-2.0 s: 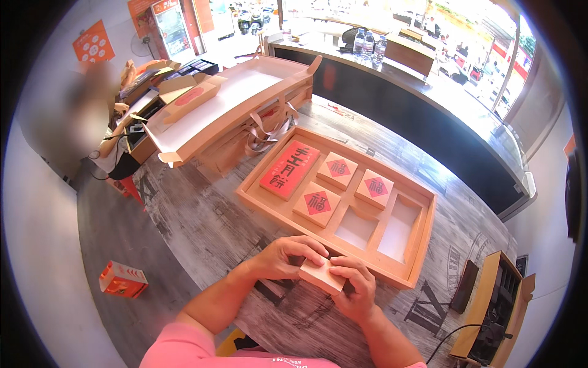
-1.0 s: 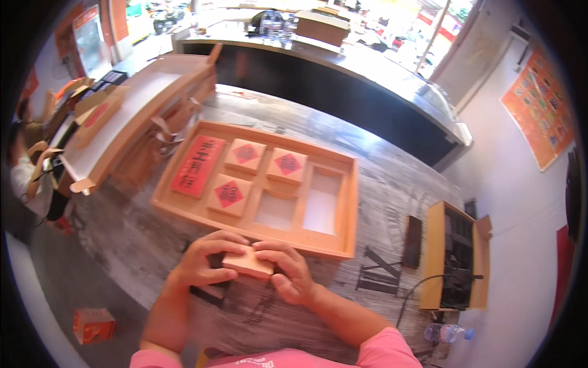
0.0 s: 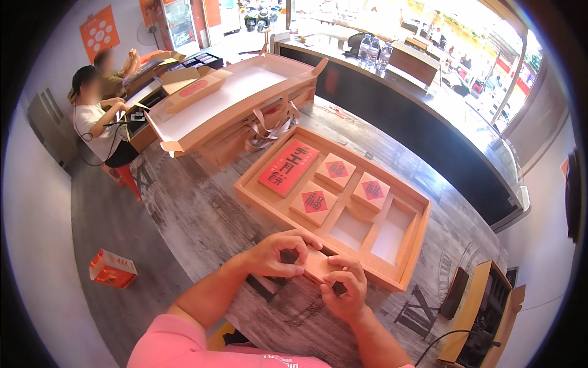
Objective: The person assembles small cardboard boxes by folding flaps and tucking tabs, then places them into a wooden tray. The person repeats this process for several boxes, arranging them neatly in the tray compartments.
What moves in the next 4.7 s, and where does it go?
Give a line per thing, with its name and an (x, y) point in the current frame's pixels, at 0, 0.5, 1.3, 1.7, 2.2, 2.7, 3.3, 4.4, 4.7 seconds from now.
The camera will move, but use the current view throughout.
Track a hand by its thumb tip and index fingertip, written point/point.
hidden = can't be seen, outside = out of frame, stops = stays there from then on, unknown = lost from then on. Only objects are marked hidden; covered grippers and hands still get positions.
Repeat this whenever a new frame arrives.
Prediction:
small square kraft box with red diamond label: (317, 266) (320, 262) (339, 278) (326, 281) (323, 267) (336, 265) (326, 271) (370, 228) (369, 229)
left hand: (301, 271)/(299, 263) (306, 270)/(304, 262) (279, 256)/(283, 238) (280, 298)/(286, 269) (277, 287)/(286, 250) (295, 292)/(301, 212) (299, 287)/(302, 263) (336, 235)/(347, 217) (336, 231)/(351, 216)
right hand: (321, 283)/(327, 277) (318, 286)/(330, 280) (292, 283)/(309, 270) (309, 294)/(327, 265) (308, 310)/(342, 251) (306, 294)/(345, 249) (311, 292)/(344, 254) (311, 280)/(319, 269) (311, 280)/(319, 269)

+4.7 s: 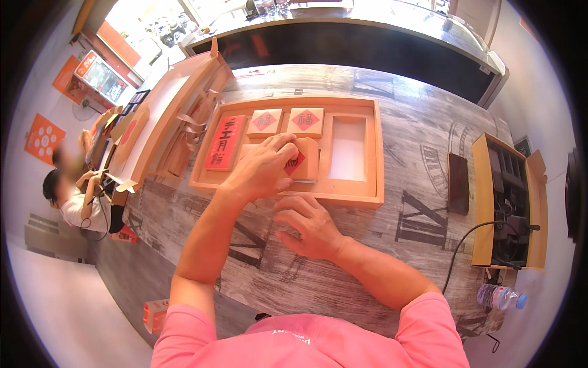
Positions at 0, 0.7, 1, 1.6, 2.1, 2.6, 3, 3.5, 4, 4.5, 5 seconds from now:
long kraft box with red calligraphy label: (131, 130) (131, 130) (131, 130) (131, 130) (131, 130) (131, 131) (131, 132) (123, 85) (310, 181) (289, 191) (266, 198)
left hand: (286, 176)/(291, 156) (288, 174)/(302, 149) (292, 177)/(306, 153) (295, 179)/(299, 162) (187, 129)/(185, 119) (123, 162)/(121, 162) (124, 158)/(122, 161) (106, 125)/(101, 121) (278, 231)/(274, 231) (279, 216)/(252, 185) (271, 211)/(253, 173)
right hand: (282, 233)/(280, 219) (283, 232)/(281, 218) (283, 232)/(281, 218) (287, 231)/(282, 218) (290, 237)/(286, 226) (275, 240)/(275, 229) (280, 240)/(278, 229) (279, 240)/(275, 220) (299, 221)/(297, 193) (289, 223)/(285, 210) (290, 232)/(292, 189)

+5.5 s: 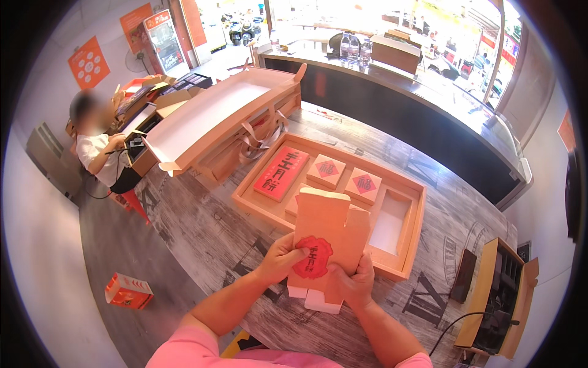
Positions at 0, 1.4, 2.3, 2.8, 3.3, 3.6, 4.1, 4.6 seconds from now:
long kraft box with red calligraphy label: (326, 248) (317, 281) (310, 289) (304, 297) (307, 297) (308, 297) (306, 296) (303, 295)
left hand: (305, 250)/(315, 234) (294, 266)/(310, 228) (308, 249)/(310, 232) (314, 258)/(320, 240) (319, 263)/(327, 240) (318, 264)/(330, 244) (316, 262)/(327, 253) (310, 254)/(320, 247)
right hand: (330, 266)/(343, 248) (334, 277)/(343, 244) (332, 271)/(346, 253) (335, 266)/(339, 265) (342, 263)/(346, 263) (343, 262)/(348, 262) (341, 261)/(346, 261) (330, 273)/(340, 263)

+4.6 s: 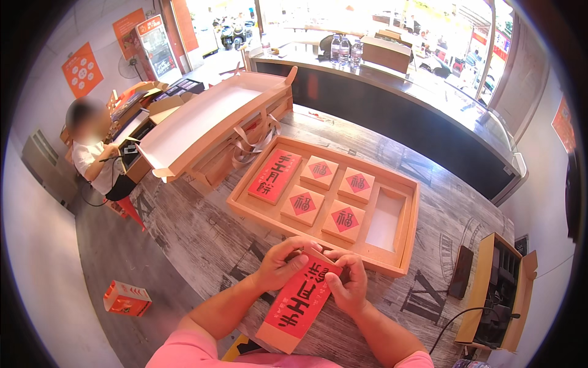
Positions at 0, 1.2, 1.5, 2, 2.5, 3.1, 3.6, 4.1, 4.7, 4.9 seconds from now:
long kraft box with red calligraphy label: (299, 297) (298, 294) (291, 294) (297, 272) (302, 250) (312, 277) (309, 283) stops
left hand: (305, 256)/(315, 249) (302, 244)/(310, 243) (294, 238)/(304, 240) (284, 227)/(302, 233) (286, 260)/(279, 215) (297, 292)/(297, 261) (291, 293)/(286, 267) (291, 294)/(289, 269) (291, 290)/(292, 266) (287, 290)/(290, 268)
right hand: (326, 274)/(336, 264) (319, 281)/(329, 254) (326, 280)/(326, 256) (316, 280)/(326, 256) (308, 288)/(328, 246) (320, 295)/(335, 276) (316, 299)/(338, 282) (317, 303)/(332, 285) (319, 297)/(323, 291) (316, 299)/(321, 292)

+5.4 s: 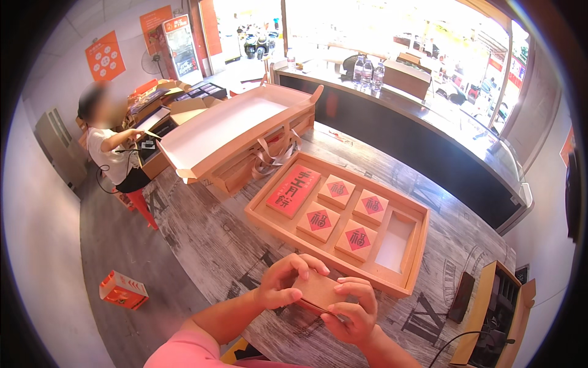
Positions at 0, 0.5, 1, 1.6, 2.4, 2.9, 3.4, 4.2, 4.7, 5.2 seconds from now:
long kraft box with red calligraphy label: (320, 293) (320, 289) (332, 289) (316, 258) (310, 257) (304, 255) (306, 254) (310, 253) (309, 259) (304, 261)
left hand: (299, 293)/(305, 278) (298, 284)/(311, 267) (298, 252)/(311, 240) (284, 244)/(297, 216) (267, 234)/(304, 232) (260, 232)/(301, 221) (260, 234)/(295, 227) (268, 237)/(299, 225) (261, 231)/(296, 224) (250, 231)/(298, 225)
right hand: (318, 313)/(331, 306) (317, 305)/(334, 287) (326, 319)/(351, 312) (327, 298)/(335, 298) (321, 300)/(337, 296) (318, 309)/(334, 288) (316, 313)/(337, 283) (314, 312)/(338, 279) (316, 309)/(338, 275) (313, 311)/(333, 276)

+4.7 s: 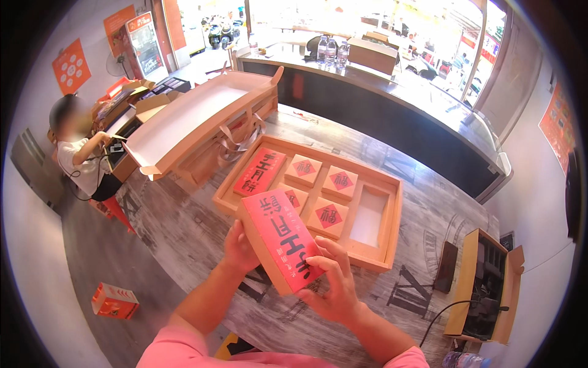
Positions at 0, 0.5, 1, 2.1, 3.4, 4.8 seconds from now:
long kraft box with red calligraphy label: (280, 241) (274, 244) (266, 248) (299, 230) (373, 214) (373, 215)
left hand: (230, 219)/(264, 208) (219, 220)/(266, 208) (215, 215)/(268, 206) (301, 282)/(275, 266) (303, 272)/(309, 241) (306, 274)/(310, 246)
right hand: (293, 292)/(310, 255) (291, 294)/(305, 256) (290, 298)/(297, 266) (287, 300)/(322, 245) (369, 243)/(367, 219) (369, 241)/(356, 226)

